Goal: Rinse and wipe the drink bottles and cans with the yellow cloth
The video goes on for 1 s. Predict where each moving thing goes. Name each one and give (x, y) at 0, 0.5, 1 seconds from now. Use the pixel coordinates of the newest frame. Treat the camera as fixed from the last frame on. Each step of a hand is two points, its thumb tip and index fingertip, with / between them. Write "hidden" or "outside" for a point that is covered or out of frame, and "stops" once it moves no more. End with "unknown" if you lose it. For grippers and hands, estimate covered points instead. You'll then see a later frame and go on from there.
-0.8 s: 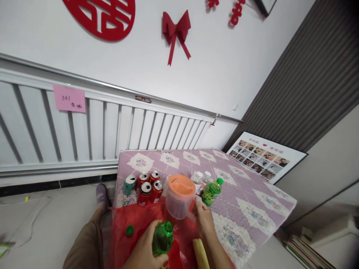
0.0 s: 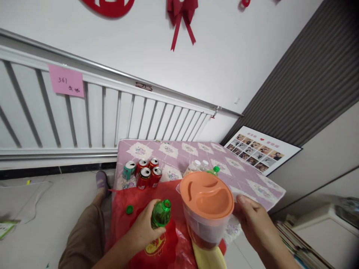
right hand: (233, 194)/(236, 210) (224, 196)/(233, 212) unknown

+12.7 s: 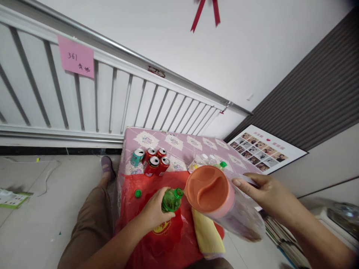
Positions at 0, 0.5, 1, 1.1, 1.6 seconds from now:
clear pitcher with orange lid: hidden hidden (213, 192) (207, 184) (194, 178)

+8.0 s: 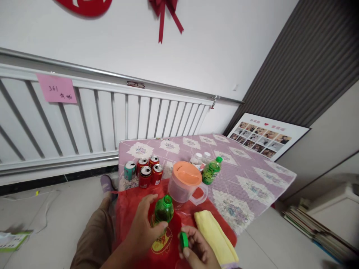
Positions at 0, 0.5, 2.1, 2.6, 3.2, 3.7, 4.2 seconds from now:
green bottle cap: hidden (175, 196) (169, 201) (169, 200) (170, 199) (167, 200) (168, 200)
left hand: (159, 222)/(155, 197) (165, 217)/(163, 196) unknown

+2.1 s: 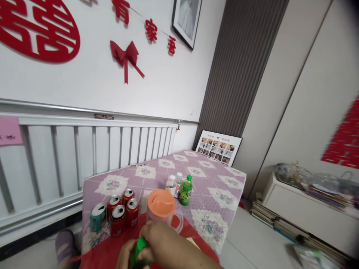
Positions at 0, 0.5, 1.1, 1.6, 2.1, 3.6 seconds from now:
green plastic drink bottle: hidden hidden (139, 258) (137, 259) (138, 259) (136, 265)

